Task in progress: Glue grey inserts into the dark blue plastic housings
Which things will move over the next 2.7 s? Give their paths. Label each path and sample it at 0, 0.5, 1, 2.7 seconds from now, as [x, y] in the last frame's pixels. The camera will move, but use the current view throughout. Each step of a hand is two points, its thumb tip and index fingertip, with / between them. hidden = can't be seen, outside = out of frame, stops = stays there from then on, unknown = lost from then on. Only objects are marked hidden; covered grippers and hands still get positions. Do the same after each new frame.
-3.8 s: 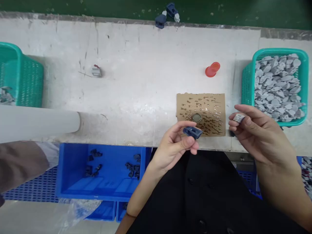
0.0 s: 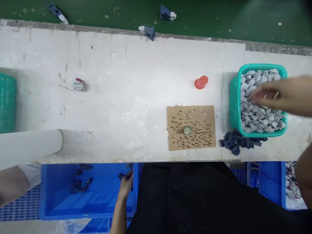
dark blue plastic housing: hidden hidden [143, 159] [186, 149]
grey insert: hidden hidden [246, 129] [226, 128]
left hand: [141, 167]/[140, 168] [130, 166]/[128, 173] [147, 181]/[141, 159] [175, 155]/[171, 144]

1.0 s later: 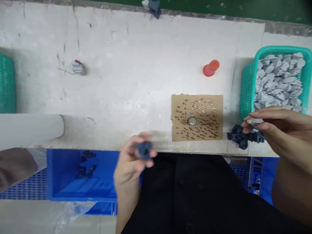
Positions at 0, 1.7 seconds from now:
dark blue plastic housing: [144, 150] [187, 142]
grey insert: [255, 122] [233, 121]
left hand: [148, 168]/[143, 146] [178, 144]/[175, 133]
right hand: [249, 125]/[251, 117] [220, 125]/[227, 118]

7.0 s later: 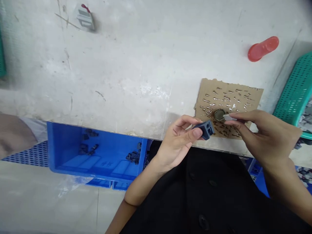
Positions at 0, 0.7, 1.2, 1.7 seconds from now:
dark blue plastic housing: [205, 130] [203, 129] [222, 136] [221, 133]
grey insert: [229, 118] [245, 118] [282, 120] [269, 123]
left hand: [204, 131]/[196, 126] [206, 136]/[201, 123] [228, 143]/[226, 129] [223, 138]/[219, 130]
right hand: [229, 123]/[232, 118] [243, 120]/[247, 114] [282, 126]/[272, 117] [262, 130]/[275, 126]

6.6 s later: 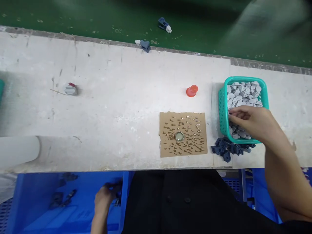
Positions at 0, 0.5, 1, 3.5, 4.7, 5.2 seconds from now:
dark blue plastic housing: hidden [115, 195] [179, 154] [187, 167] [152, 22] [152, 22]
grey insert: hidden [236, 124] [198, 142] hidden [157, 27] [157, 27]
left hand: [123, 181]/[118, 187] [118, 199]/[117, 187] [170, 158]/[172, 151] [171, 182]/[171, 169] unknown

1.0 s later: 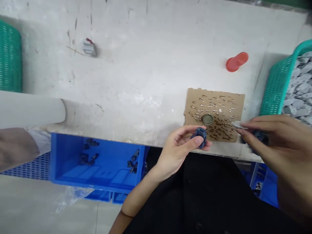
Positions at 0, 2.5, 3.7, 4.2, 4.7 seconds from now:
dark blue plastic housing: [199, 137] [207, 151] outside outside hidden
grey insert: [238, 125] hidden outside outside hidden
dark blue plastic housing: hidden hidden hidden [122, 163] [187, 142]
grey insert: hidden hidden hidden [287, 103] outside
left hand: [206, 138]/[205, 130] [208, 163]/[203, 149] unknown

